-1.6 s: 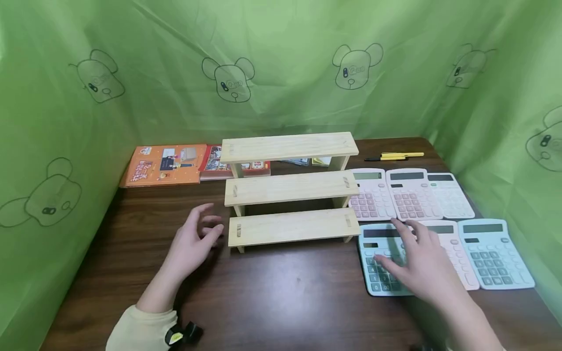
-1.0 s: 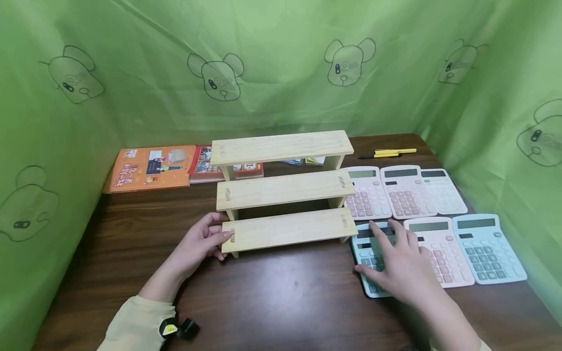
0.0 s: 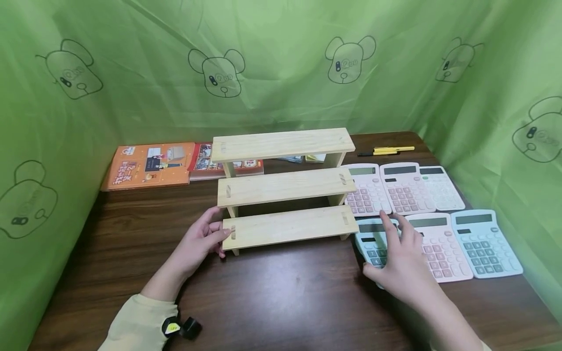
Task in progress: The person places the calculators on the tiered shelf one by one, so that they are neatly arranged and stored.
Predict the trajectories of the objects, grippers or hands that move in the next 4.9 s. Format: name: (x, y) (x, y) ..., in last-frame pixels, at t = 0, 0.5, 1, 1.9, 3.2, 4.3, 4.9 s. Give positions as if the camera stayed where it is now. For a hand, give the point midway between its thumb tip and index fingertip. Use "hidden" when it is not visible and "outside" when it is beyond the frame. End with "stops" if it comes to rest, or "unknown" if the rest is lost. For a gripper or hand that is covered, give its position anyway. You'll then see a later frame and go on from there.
light blue calculator: (383, 253) (397, 254) (359, 186) (295, 149) (258, 141) (253, 137) (251, 135)
right hand: (374, 240) (388, 246) (343, 192) (274, 156) (264, 163) (260, 158) (257, 157)

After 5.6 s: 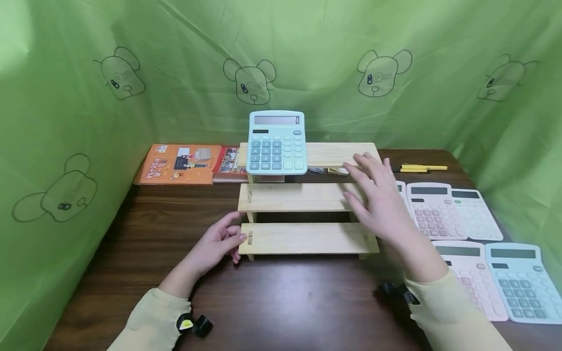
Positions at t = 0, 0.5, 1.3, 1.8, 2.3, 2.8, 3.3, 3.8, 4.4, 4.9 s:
pink calculator: (400, 200) (400, 200) (391, 208) (388, 206) (388, 206) (388, 202) (396, 202) (417, 204) (453, 176) (400, 160)
right hand: (346, 179) (396, 175) (375, 196) (373, 199) (376, 196) (376, 193) (382, 192) (406, 191) (427, 160) (377, 151)

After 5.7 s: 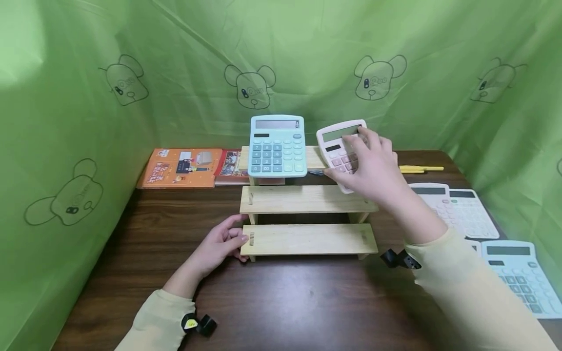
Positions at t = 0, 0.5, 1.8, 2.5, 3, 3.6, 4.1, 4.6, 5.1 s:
pink calculator: (475, 253) (475, 253) (475, 253) (475, 253) (475, 253) (475, 253) (475, 253) (475, 253) (474, 271)
right hand: (335, 155) (345, 172) (348, 173) (343, 170) (343, 170) (385, 161) (427, 205) (457, 256) (452, 267)

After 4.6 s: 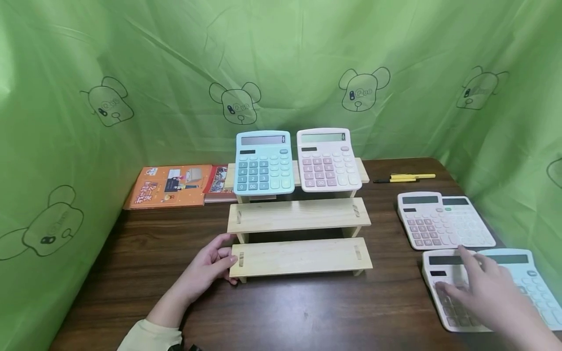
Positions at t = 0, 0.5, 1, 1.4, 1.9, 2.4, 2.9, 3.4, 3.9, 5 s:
pink calculator: (459, 290) (460, 291) (450, 292) (449, 292) (436, 271) (382, 246) (352, 237) (335, 229) (313, 221) (278, 219)
right hand: (452, 266) (447, 277) (444, 277) (442, 280) (426, 261) (375, 242) (349, 239) (330, 230) (307, 222) (291, 239)

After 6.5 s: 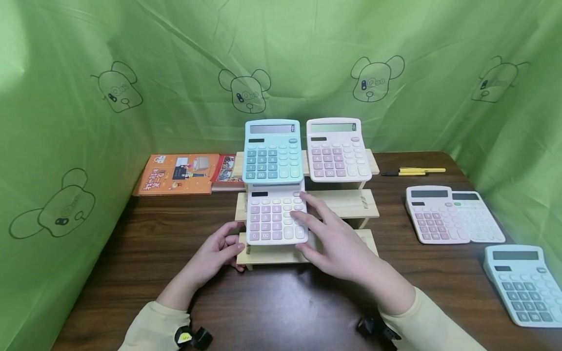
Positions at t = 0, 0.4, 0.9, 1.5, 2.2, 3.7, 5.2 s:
pink calculator: (436, 214) (436, 214) (436, 214) (436, 214) (435, 214) (418, 206) (365, 221)
right hand: (293, 231) (294, 231) (328, 235) (367, 217) (426, 198) (409, 198) (361, 230)

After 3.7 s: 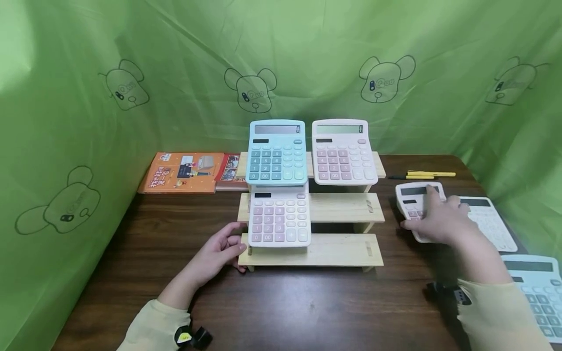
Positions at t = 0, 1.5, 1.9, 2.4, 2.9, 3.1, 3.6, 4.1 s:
pink calculator: (426, 212) (370, 227) (358, 222) (347, 220) (345, 217) (344, 216) stops
right hand: (417, 203) (365, 235) (351, 224) (346, 226) (348, 235) (346, 234) stops

